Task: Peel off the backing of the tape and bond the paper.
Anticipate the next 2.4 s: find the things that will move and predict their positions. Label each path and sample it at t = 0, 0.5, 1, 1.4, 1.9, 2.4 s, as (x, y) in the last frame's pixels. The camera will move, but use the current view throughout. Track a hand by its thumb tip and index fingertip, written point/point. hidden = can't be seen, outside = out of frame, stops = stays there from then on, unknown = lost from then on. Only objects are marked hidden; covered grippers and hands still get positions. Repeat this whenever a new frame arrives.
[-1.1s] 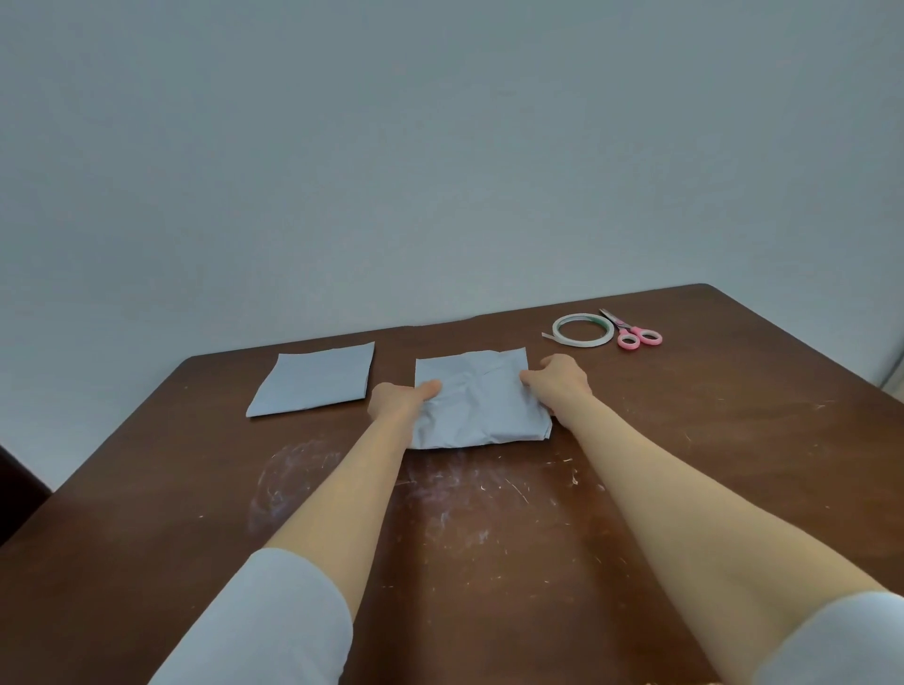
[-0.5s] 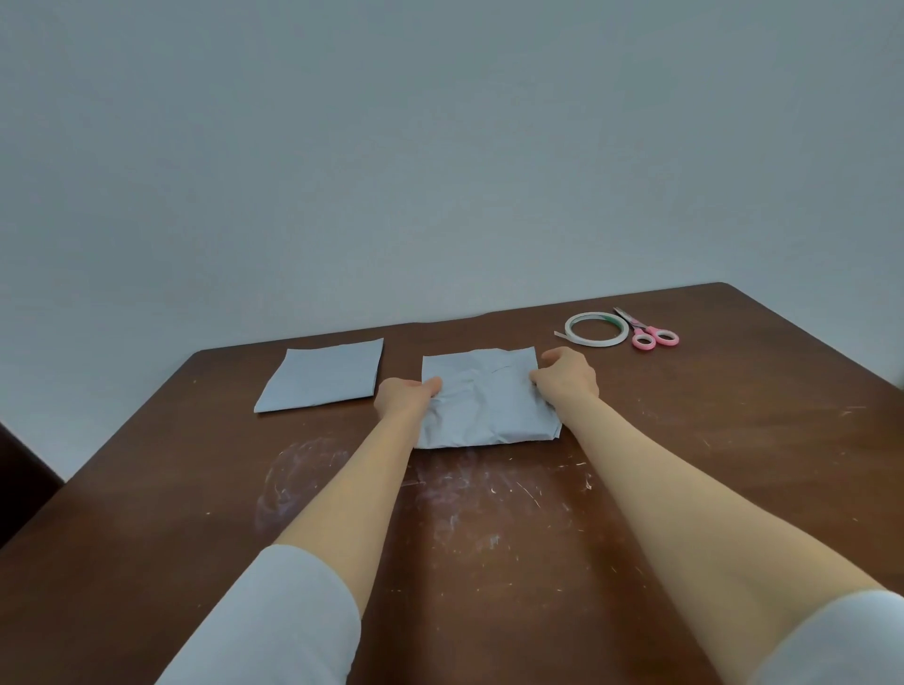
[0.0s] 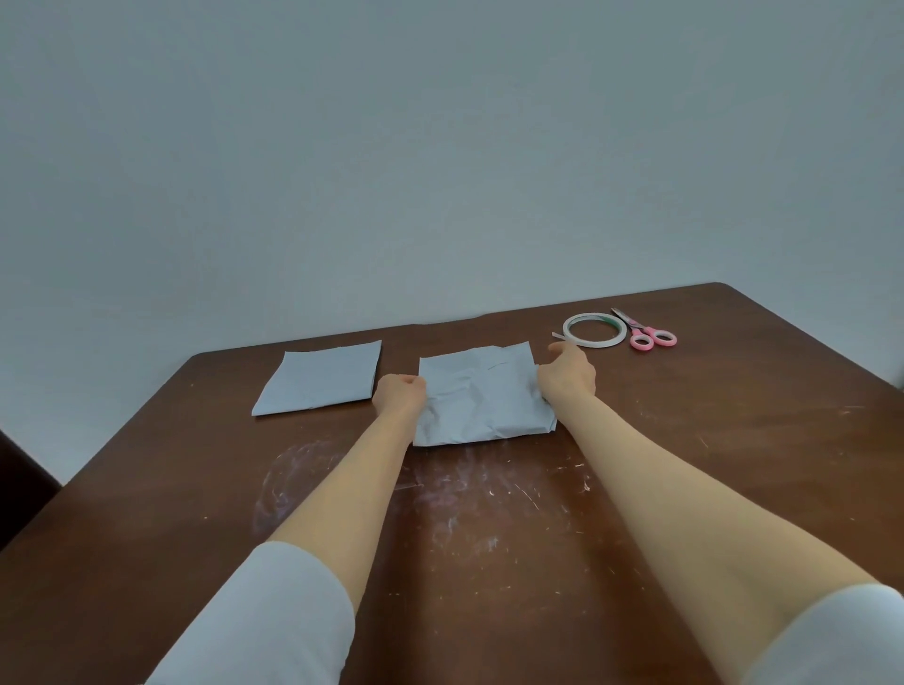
crumpled light gray paper envelope: (480, 395) (478, 397) (467, 371) (465, 347) stops
left hand: (415, 379)/(423, 383) (451, 419)/(417, 378) (434, 413)/(436, 387) (431, 382)/(433, 366) (414, 374)/(427, 364) (414, 377)/(424, 363)
right hand: (547, 369)/(552, 347) (491, 407)/(540, 358) (504, 383)/(515, 350) (519, 359)/(516, 327) (528, 355)/(526, 331) (524, 355)/(533, 328)

